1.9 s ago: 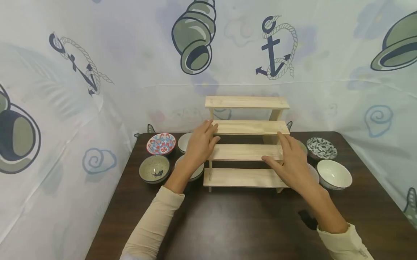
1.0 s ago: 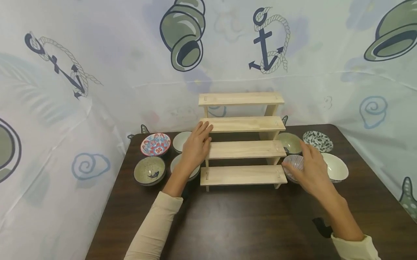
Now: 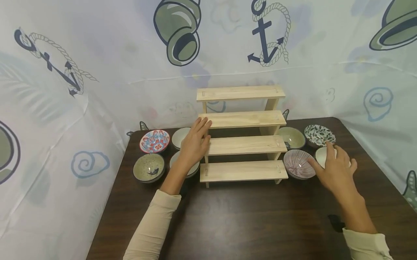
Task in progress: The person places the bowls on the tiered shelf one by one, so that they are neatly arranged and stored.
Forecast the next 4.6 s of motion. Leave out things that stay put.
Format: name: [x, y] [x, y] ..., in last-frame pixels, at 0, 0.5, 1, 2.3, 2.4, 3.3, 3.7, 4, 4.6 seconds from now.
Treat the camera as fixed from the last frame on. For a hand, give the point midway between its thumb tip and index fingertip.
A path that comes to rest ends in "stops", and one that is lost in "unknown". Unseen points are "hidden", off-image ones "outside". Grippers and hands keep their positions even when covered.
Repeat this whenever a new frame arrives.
white bowl with dark rim: [323, 157] [323, 157] [331, 159] [333, 159] [334, 157] [337, 156] [342, 160] [340, 164] hidden
right hand: [313, 149] [322, 153] [322, 158] [333, 157] [334, 155] [333, 149] [330, 148] [326, 148] [313, 147]

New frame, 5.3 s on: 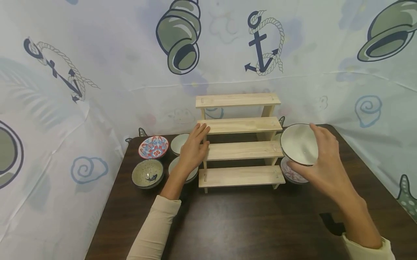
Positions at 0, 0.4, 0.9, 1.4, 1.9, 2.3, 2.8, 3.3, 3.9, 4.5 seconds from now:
white bowl with dark rim: [300, 145] [289, 141] [278, 136] [265, 132] [253, 128] [247, 125] [240, 118] [232, 111] [226, 102] [218, 95]
right hand: [293, 144] [282, 141] [270, 136] [257, 131] [246, 126] [240, 124] [234, 117] [226, 110] [220, 101] [212, 93]

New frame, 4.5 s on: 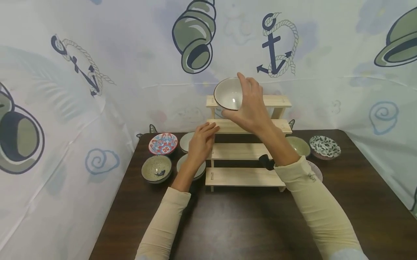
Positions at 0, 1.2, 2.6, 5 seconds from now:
white bowl with dark rim: [230, 95] [224, 85] [224, 88] [227, 90]
right hand: [225, 93] [219, 82] [219, 84] [295, 98]

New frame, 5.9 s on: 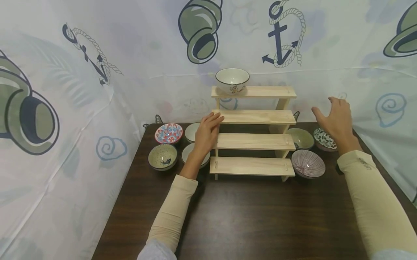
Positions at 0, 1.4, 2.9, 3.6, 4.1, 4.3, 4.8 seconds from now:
black-and-white floral bowl: [324, 139] [324, 139] [327, 136] [333, 137] [338, 137] [337, 138] [336, 141]
right hand: [317, 102] [321, 130] [324, 135] [328, 136] [332, 136] stops

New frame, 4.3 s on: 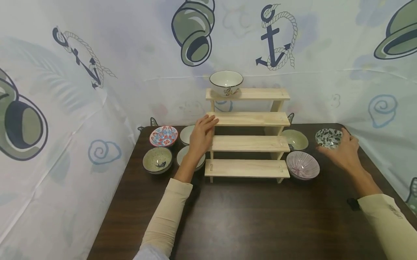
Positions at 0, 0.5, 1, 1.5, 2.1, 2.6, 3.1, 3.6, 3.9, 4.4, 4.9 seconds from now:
black-and-white floral bowl: [329, 139] [328, 143] [329, 146] [328, 145] [319, 135] [309, 127] [304, 120] [300, 115] [296, 110] [291, 103] [285, 98]
right hand: [326, 137] [325, 140] [324, 142] [324, 140] [315, 132] [303, 125] [298, 118] [294, 111] [290, 106] [286, 99] [279, 95]

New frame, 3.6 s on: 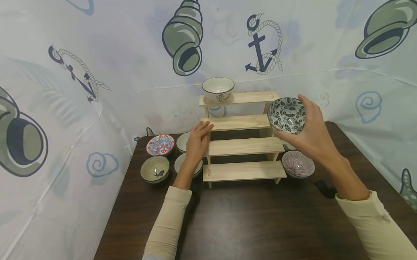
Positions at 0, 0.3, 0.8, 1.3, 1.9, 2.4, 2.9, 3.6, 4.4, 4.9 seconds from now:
black-and-white floral bowl: [287, 116] [283, 112] [278, 106] [273, 101] [266, 97] [264, 90] [260, 83] [260, 79] [251, 86] [252, 87]
right hand: [281, 113] [278, 108] [273, 102] [267, 98] [260, 94] [258, 87] [253, 79] [256, 73] [247, 78] [248, 81]

